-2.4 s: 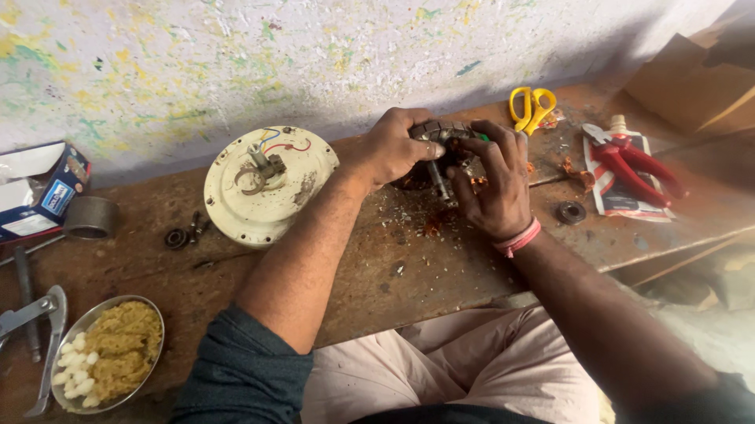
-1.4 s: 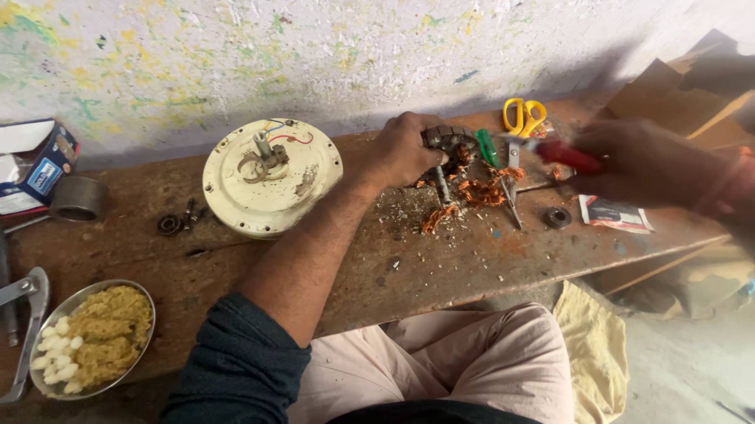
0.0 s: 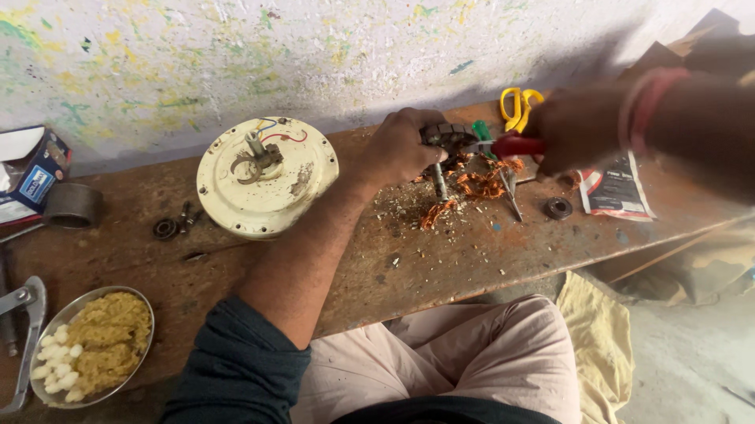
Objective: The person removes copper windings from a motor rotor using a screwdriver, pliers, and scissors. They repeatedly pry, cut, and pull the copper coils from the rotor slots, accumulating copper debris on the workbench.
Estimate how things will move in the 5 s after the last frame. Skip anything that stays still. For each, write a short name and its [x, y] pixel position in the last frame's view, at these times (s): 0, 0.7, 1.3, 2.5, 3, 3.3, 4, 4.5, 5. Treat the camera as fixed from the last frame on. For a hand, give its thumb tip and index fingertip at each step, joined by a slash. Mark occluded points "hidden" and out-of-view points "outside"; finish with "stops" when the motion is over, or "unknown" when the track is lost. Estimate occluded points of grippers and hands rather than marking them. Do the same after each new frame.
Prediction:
dark slotted motor rotor with shaft: [445, 147] [444, 150] [437, 138] [439, 132] stops
red-handled pliers: [514, 146] [518, 151] [627, 139] [628, 147] stops
green-handled screwdriver: [485, 139] [485, 139] [485, 139] [485, 139] [485, 139] [488, 140] [493, 141] [497, 141] [562, 86]
left hand: [445, 155]/[449, 133] [446, 160]/[446, 142] [438, 143]/[437, 125] [436, 139]/[435, 121] [435, 133]/[432, 118] [433, 134]/[429, 116] [441, 140]/[435, 110] stops
right hand: [546, 177]/[555, 172] [546, 151]/[532, 132] [612, 156]/[614, 141] [459, 134]/[470, 132] [491, 94]/[488, 86] [464, 115]/[465, 117] [469, 149]/[472, 135] [484, 144]/[501, 128] [568, 76]/[573, 72]

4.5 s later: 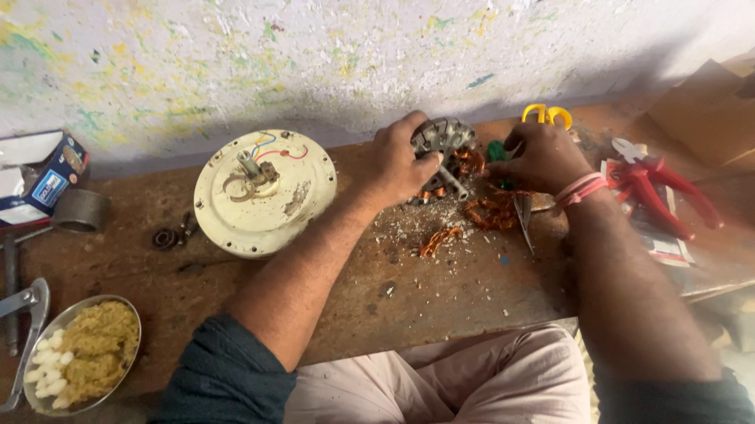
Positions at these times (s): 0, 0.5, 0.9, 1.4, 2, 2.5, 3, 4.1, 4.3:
green-handled screwdriver: [503, 167] [572, 118] [529, 112] [581, 114] [513, 155] [548, 122] [562, 113] [523, 148] [569, 108]
left hand: [438, 157]/[433, 135] [441, 158]/[436, 133] [439, 162]/[438, 137] [450, 160]/[446, 127] [444, 153]/[441, 124] [451, 155]/[447, 127] [454, 159]/[452, 131] [451, 157]/[451, 126] [455, 157]/[454, 132]
right hand: [493, 167]/[514, 150] [584, 103]/[591, 98] [516, 126]/[520, 126] [531, 115]/[550, 105] [489, 139]/[495, 139] [508, 117]/[514, 119] [525, 113]/[528, 116] [504, 133]/[509, 136] [530, 111]/[537, 117]

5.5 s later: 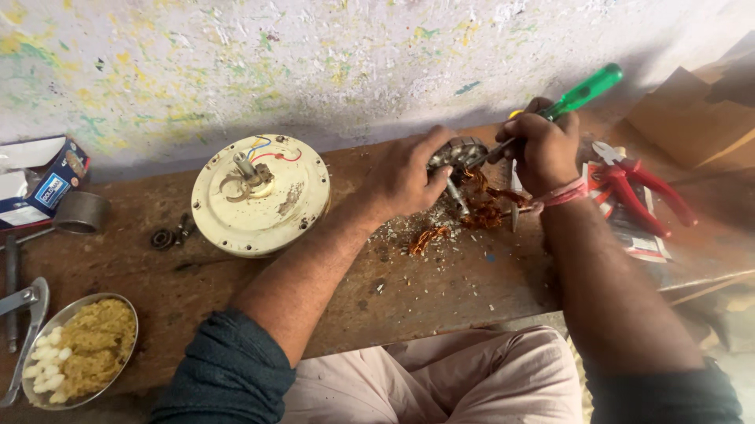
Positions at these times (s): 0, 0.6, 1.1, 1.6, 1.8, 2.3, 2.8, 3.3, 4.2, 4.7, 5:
green-handled screwdriver: [549, 114] [541, 128] [548, 130] [576, 129] [539, 141] [527, 154] [514, 135] [521, 128] [503, 102] [527, 92] [556, 104]
left hand: [450, 168]/[455, 147] [441, 165]/[446, 147] [441, 164]/[445, 142] [439, 158]/[436, 132] [442, 157]/[436, 130] [442, 162]/[438, 129] [443, 163]/[439, 128] [443, 163]/[440, 131] [455, 175]/[465, 148] [447, 172]/[449, 143] [443, 173]/[443, 143]
right hand: [519, 122]/[524, 122] [508, 129]/[515, 135] [512, 128]/[521, 135] [533, 114]/[541, 126] [496, 132]/[510, 137] [485, 156]/[488, 145] [478, 142]/[488, 133] [479, 135]/[488, 130] [482, 121]/[490, 129] [517, 119]/[541, 97] [569, 113]/[554, 96]

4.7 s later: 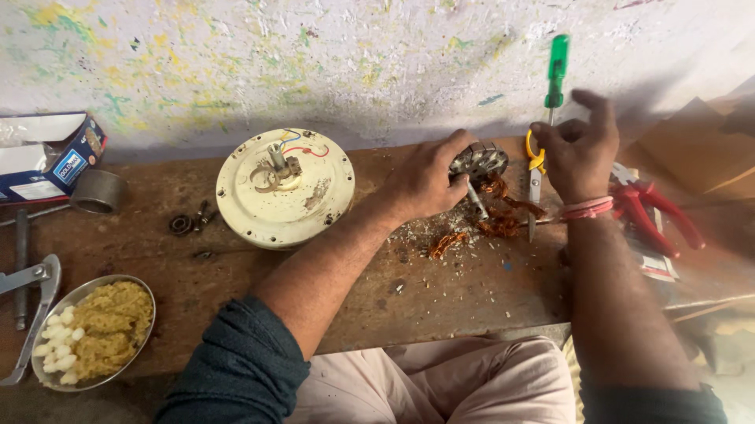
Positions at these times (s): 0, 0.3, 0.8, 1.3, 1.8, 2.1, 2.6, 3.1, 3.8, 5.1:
green-handled screwdriver: [552, 104] [584, 116] [583, 133] [582, 150] [582, 167] [597, 150] [595, 164] [554, 167] [554, 162] [588, 188]
right hand: [541, 129]/[565, 108] [596, 126]/[582, 108] [557, 165]/[558, 163] [539, 176]/[529, 162] [507, 166]/[532, 168] [521, 176]/[535, 174] [522, 173]/[535, 164] [522, 174]/[521, 181] [521, 165]/[523, 173] [514, 186]/[525, 177]

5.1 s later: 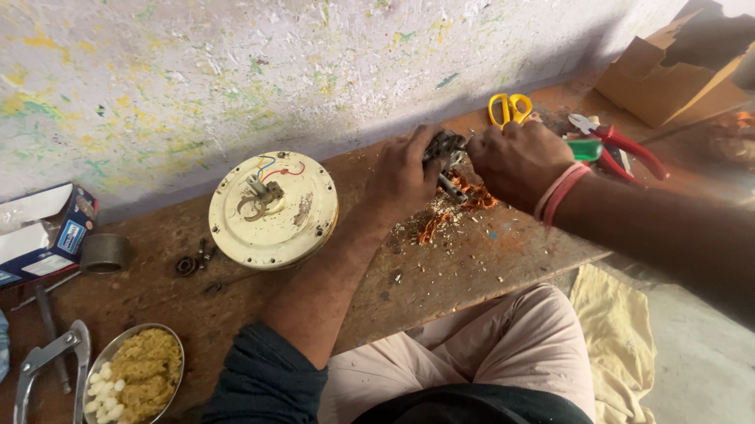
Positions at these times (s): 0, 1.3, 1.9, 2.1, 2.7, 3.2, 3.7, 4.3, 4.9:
green-handled screwdriver: [552, 150] [548, 147] [529, 140] [552, 130] [505, 132] [530, 133] [553, 130] [527, 153] [555, 152]
right hand: [486, 162]/[494, 151] [486, 157]/[493, 141] [486, 144]/[493, 156] [492, 151]/[500, 151] [483, 143]/[496, 147] [475, 163]/[496, 156] [491, 153]/[500, 160] [487, 164]/[490, 173] [484, 168]/[484, 152]

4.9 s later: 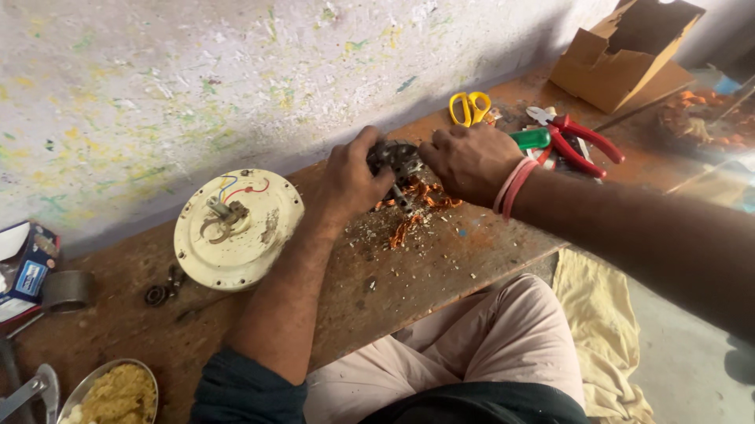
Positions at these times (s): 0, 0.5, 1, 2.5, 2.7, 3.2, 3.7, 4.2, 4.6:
dark slotted motor rotor with shaft: [395, 165] [392, 167] [386, 166] [391, 165] [388, 166] [388, 173] [390, 186] [393, 178] [398, 172]
green-handled screwdriver: [501, 145] [465, 150] [493, 146] hidden [471, 182] [498, 221] [492, 220] stops
left hand: [393, 165]/[388, 147] [399, 163]/[384, 153] [391, 160]/[380, 153] [388, 160]/[382, 157] [387, 159]/[378, 151] [386, 178]/[387, 155] [386, 188]/[387, 171] [395, 176]/[392, 166] [393, 171]/[387, 162]
right hand: [437, 167]/[436, 152] [432, 159]/[439, 162] [430, 161]/[436, 163] [422, 162]/[423, 163] [433, 184]/[447, 189] [473, 174]/[469, 175] [467, 187]/[466, 177] [467, 190]/[464, 169] [467, 192]/[464, 169]

